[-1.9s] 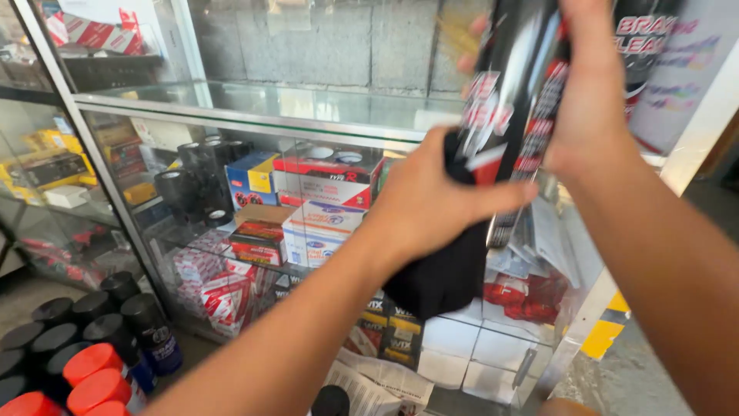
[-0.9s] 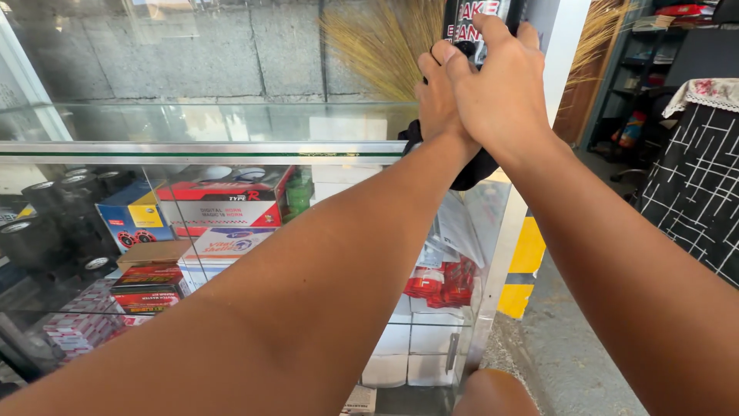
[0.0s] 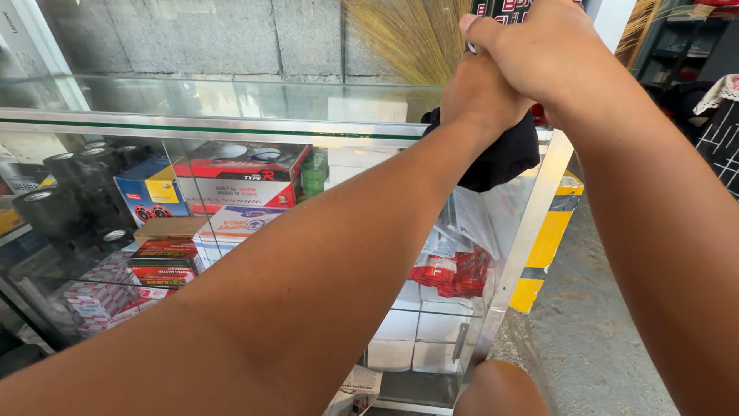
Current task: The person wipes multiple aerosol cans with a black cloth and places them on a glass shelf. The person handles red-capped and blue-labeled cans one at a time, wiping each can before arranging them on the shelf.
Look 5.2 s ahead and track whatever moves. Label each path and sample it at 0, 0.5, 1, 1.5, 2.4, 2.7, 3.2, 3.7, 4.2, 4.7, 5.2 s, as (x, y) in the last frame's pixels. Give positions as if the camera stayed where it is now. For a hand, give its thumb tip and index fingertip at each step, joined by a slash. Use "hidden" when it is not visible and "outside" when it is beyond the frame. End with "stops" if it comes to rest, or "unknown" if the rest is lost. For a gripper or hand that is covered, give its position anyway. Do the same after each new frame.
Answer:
black cloth: (502, 156) (492, 131) (501, 148) (332, 108) outside outside (263, 354) (270, 277) (244, 246) (254, 312) (283, 295)
black and red brake cleaner can: hidden hidden hidden hidden outside outside outside (223, 389) (177, 298) (218, 276) (233, 285)
left hand: (540, 76)/(509, 53) (527, 52)/(530, 64) (541, 51)/(538, 56) (255, 71)/(318, 77) (122, 384)/(119, 389) (134, 409)/(145, 415) (294, 366)/(267, 340) (276, 219)/(298, 236) (198, 224)/(222, 224) (282, 328)/(210, 255) (309, 306)/(225, 240)
right hand: (468, 26)/(497, 28) (480, 36)/(545, 0) (492, 22)/(535, 12) (350, 163)/(341, 117) outside/(283, 376) outside/(281, 389) (270, 397)/(270, 364) (248, 350)/(265, 281) (264, 193)/(268, 163) (261, 180)/(289, 173) (246, 222)/(315, 205)

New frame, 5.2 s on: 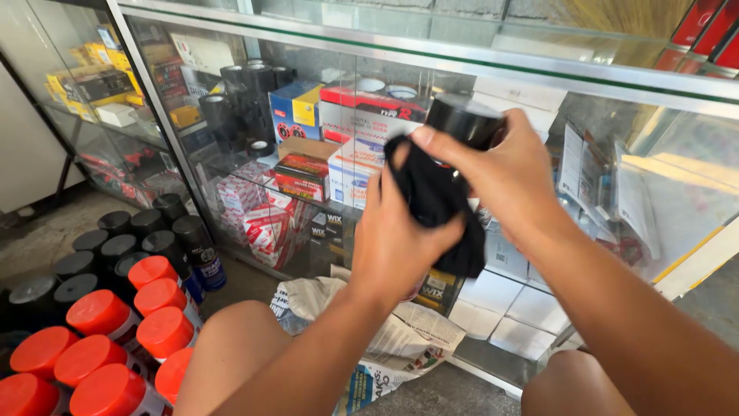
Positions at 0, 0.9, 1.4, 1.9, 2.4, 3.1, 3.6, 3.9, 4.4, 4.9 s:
black cloth: (439, 208) outside outside outside outside (638, 7) (597, 40) (292, 204) outside outside
black and red brake cleaner can: (448, 168) outside outside outside outside hidden hidden hidden hidden hidden
white can with orange-red cap: (187, 375) (187, 375) (187, 375) (187, 375) (187, 375) (187, 375) (187, 375) (187, 375) (175, 386) (203, 367)
left hand: (463, 223)/(398, 147) outside outside outside outside unknown
right hand: (426, 132)/(479, 136) outside outside (688, 14)/outside (695, 11)/outside (726, 8)/outside outside/(652, 2) (319, 138)/(284, 168) (159, 376)/(177, 332) (178, 378)/(198, 337)

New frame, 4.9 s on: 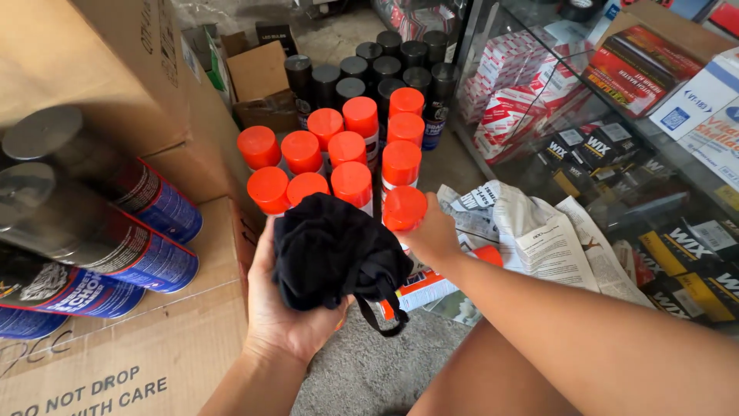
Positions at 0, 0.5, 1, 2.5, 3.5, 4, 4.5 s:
black cloth: (335, 254) (429, 168) (408, 95) (379, 226) (387, 211) (331, 194) (374, 168)
white can with orange-red cap: (403, 229) (417, 217) (449, 188) (413, 202) (387, 215) (375, 221) (385, 226)
left hand: (274, 223)/(316, 210) (440, 153)/(417, 127) (415, 48)/(433, 65) (375, 193)/(366, 179) (384, 173)/(373, 176) (294, 158)/(301, 174) (353, 131)/(348, 138)
right hand: (392, 227)/(415, 204) (387, 199)/(410, 150) (410, 186)/(446, 130) (398, 215)/(430, 175) (377, 232)/(394, 202) (370, 250)/(381, 192) (419, 189)/(416, 163)

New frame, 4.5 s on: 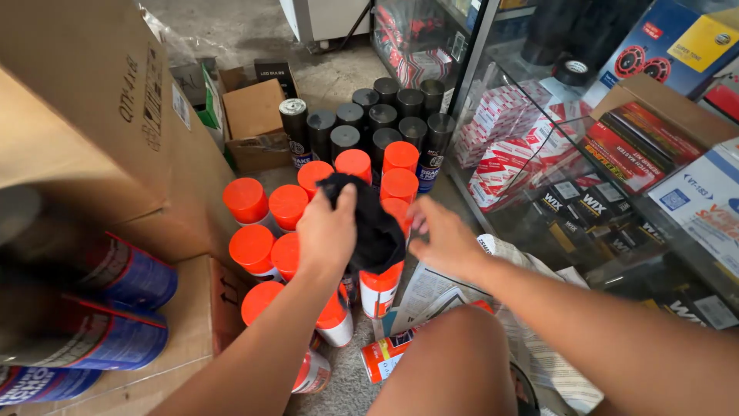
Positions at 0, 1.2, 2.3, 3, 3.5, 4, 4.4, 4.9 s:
black cloth: (369, 225) (403, 191) (622, 176) (586, 228) (563, 63) hidden hidden hidden
blue-labeled can with black cap: (433, 153) (448, 162) (656, 278) (708, 254) (556, 135) hidden hidden hidden
left hand: (349, 188)/(343, 191) (419, 220)/(406, 183) (680, 126)/(668, 152) (572, 300)/(595, 202) (659, 65)/(598, 37) unknown
right hand: (417, 243)/(414, 215) (449, 170)/(457, 138) (574, 227)/(634, 197) (699, 156)/(672, 170) outside/(606, 26) unknown

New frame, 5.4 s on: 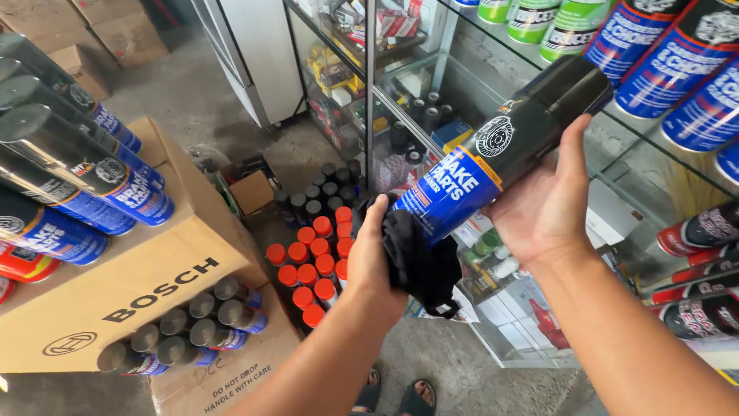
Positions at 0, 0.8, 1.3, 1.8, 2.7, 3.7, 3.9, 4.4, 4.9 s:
black cloth: (418, 260) (476, 272) (536, 274) (576, 276) (563, 269) (665, 305) (667, 293) (660, 275) (653, 272)
blue-labeled can with black cap: (499, 153) (561, 238) (610, 232) (645, 235) (653, 217) (648, 238) (648, 232) (696, 226) (682, 229)
left hand: (381, 200)/(412, 211) (508, 258)/(473, 236) (605, 270)/(590, 203) (638, 266)/(632, 222) (615, 237)/(590, 233) (602, 276)/(575, 218) (614, 272)/(593, 219) (666, 250)/(644, 213) (653, 248)/(645, 208)
right hand: (593, 111)/(502, 107) (521, 251)/(553, 214) (580, 277)/(621, 232) (615, 278)/(660, 257) (619, 260)/(664, 265) (683, 334)/(696, 311) (685, 328)/(695, 305) (675, 307)/(682, 284) (662, 306)/(672, 280)

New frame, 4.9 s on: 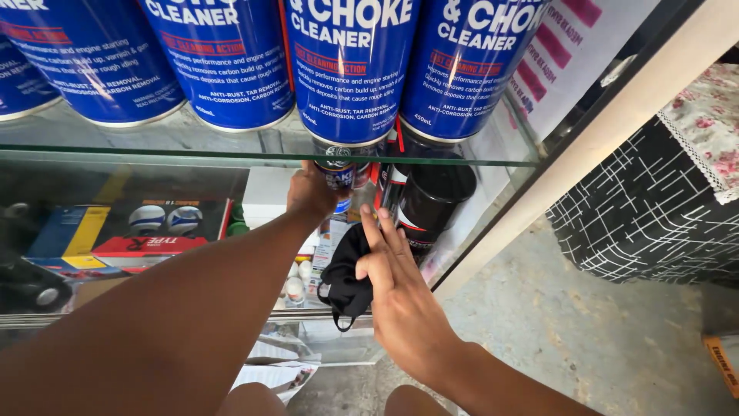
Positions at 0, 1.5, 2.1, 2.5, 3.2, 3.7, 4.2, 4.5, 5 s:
black cloth: (349, 275) (353, 277) (362, 319) outside hidden hidden hidden hidden hidden
blue-labeled can with black cap: (341, 176) (362, 184) (363, 195) (363, 195) hidden hidden hidden hidden hidden
left hand: (351, 193)/(314, 161) (373, 199)/(331, 166) (346, 241)/(321, 254) outside unknown
right hand: (390, 297)/(367, 277) (392, 288)/(371, 274) (403, 319)/(385, 289) outside/(241, 391) unknown

